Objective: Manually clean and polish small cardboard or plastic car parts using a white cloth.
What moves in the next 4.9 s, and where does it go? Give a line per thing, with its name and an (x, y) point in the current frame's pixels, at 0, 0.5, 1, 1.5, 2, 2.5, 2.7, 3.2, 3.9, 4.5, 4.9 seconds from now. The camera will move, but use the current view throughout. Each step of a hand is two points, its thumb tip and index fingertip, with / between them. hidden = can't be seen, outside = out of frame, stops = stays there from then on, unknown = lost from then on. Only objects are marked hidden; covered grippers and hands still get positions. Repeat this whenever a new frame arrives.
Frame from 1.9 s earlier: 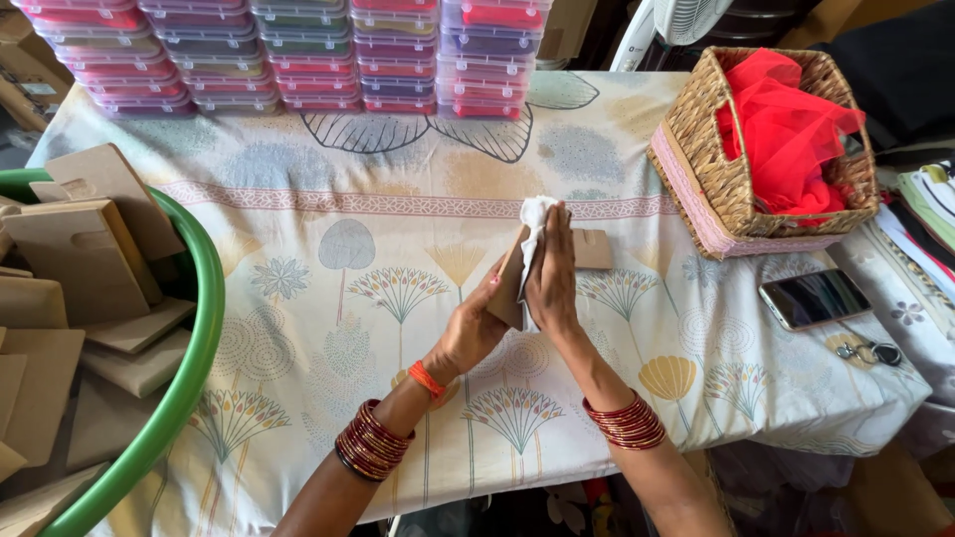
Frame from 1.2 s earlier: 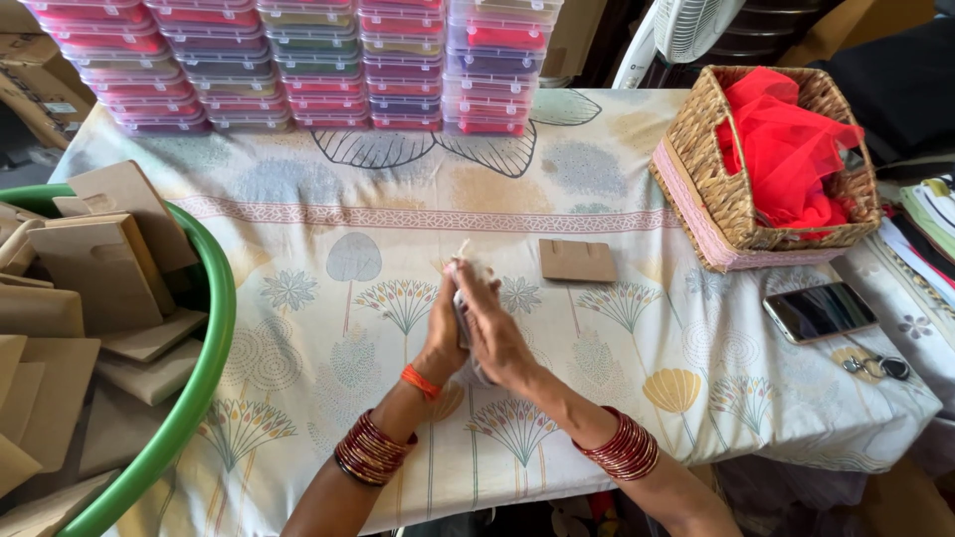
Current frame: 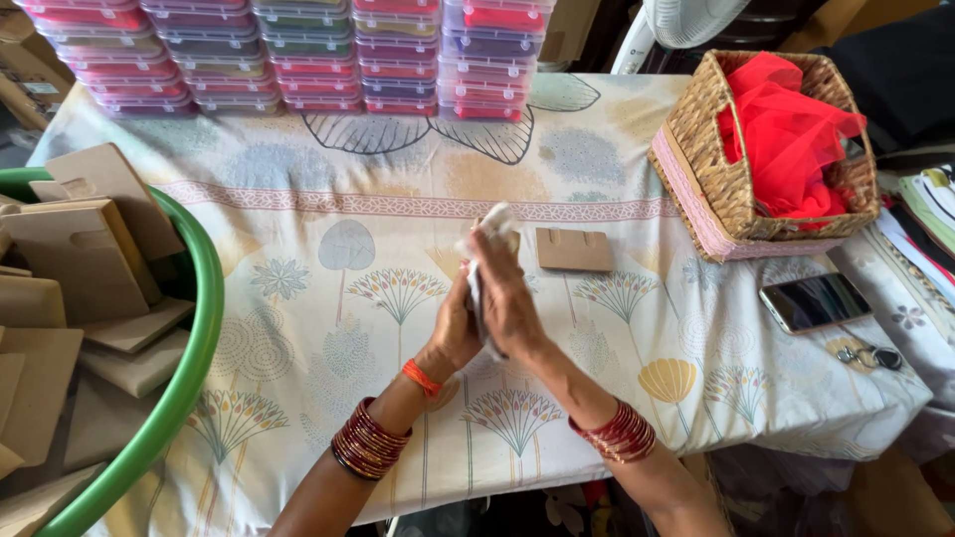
white cloth: (483, 261) (482, 265) (507, 263) (514, 264) (532, 288) (531, 293) (507, 268) (527, 315) (519, 289) (522, 284) (532, 294)
brown slotted cardboard piece: hidden hidden hidden hidden (515, 291) (515, 290) (490, 302) (515, 295) (503, 306) (505, 296) (510, 282)
left hand: (463, 265)/(495, 260) (470, 271)/(505, 266) (487, 276)/(512, 267) (491, 278)/(516, 272) (501, 287)/(526, 286) (499, 284)/(522, 273) (484, 275)/(513, 274) (505, 289)/(524, 280) (497, 284)/(524, 282) (493, 281)/(513, 277) (495, 283)/(518, 277)
right hand: (481, 273)/(467, 240) (471, 291)/(466, 252) (487, 288)/(502, 235) (510, 277)/(517, 239) (547, 250)/(555, 216) (543, 244)/(546, 208) (505, 279)/(504, 241) (541, 256)/(542, 220) (523, 269)/(515, 236) (531, 263)/(518, 229) (531, 253)/(521, 223)

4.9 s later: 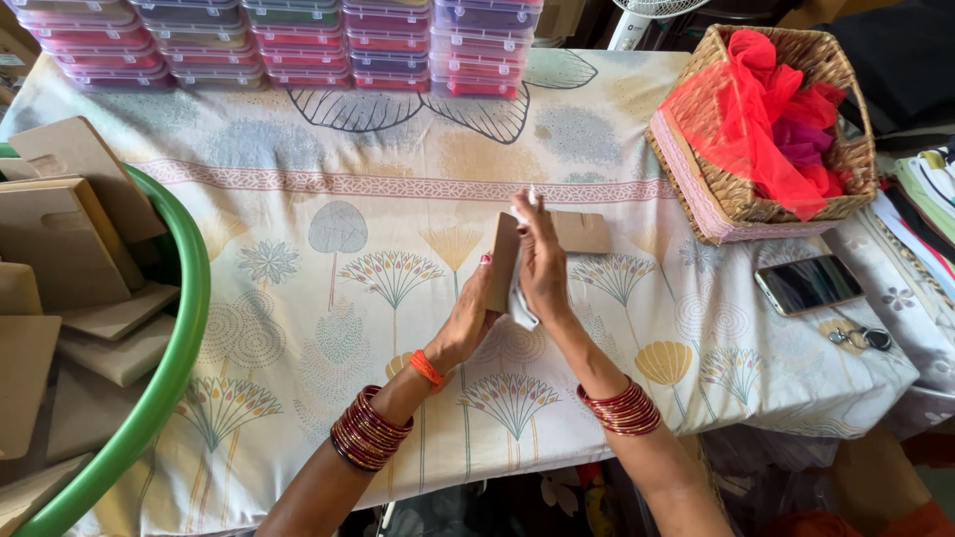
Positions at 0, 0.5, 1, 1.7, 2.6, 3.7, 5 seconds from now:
white cloth: (524, 276) (507, 272) (490, 253) (502, 253) (563, 242) (605, 237) (616, 233)
brown slotted cardboard piece: (501, 264) (493, 282) (483, 290) (493, 283) (530, 289) (489, 262) (595, 298)
red mesh fabric piece: (736, 119) (736, 119) (736, 119) (736, 119) (736, 119) (736, 119) (868, 108)
left hand: (486, 266)/(509, 259) (482, 258)/(495, 255) (463, 254)/(494, 245) (478, 265)/(502, 258) (513, 274)/(542, 288) (477, 262)/(479, 251) (528, 291)/(538, 264)
right hand: (522, 235)/(512, 203) (505, 251)/(482, 226) (478, 267)/(459, 242) (484, 260)/(464, 237) (594, 214)/(584, 193) (613, 187)/(624, 167) outside

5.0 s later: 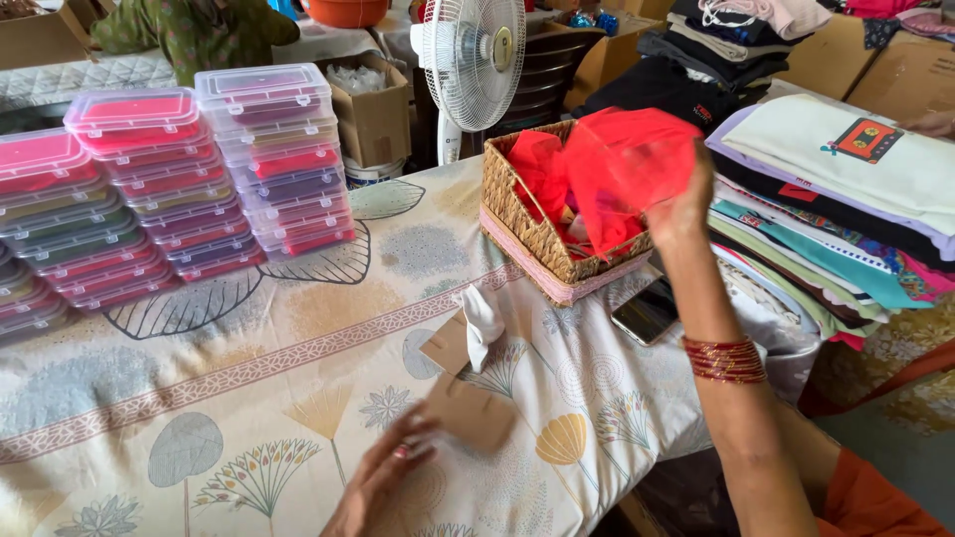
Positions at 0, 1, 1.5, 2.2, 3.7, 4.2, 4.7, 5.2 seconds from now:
white cloth: (479, 324) (479, 324) (492, 299) (516, 311) stops
brown slotted cardboard piece: (470, 413) (477, 416) (518, 401) hidden (481, 428) stops
brown slotted cardboard piece: (449, 343) (449, 343) (467, 324) (461, 346) stops
red mesh fabric piece: (627, 167) (355, 349) (335, 371) (335, 361) (424, 428) (399, 467) (353, 445) (403, 454)
left hand: (395, 441)/(407, 399) (291, 412)/(303, 399) (272, 411)/(293, 397) (271, 374)/(250, 341) (265, 322)/(268, 301) (397, 399)/(401, 294) (239, 408)/(243, 357) (249, 337)/(246, 286)
right hand: (705, 141)/(669, 144) (426, 258)/(417, 254) (443, 395)/(432, 356) (396, 323)/(386, 312) (446, 263)/(426, 276) (436, 288)/(413, 300) (480, 243)/(460, 246) (454, 281)/(437, 283)

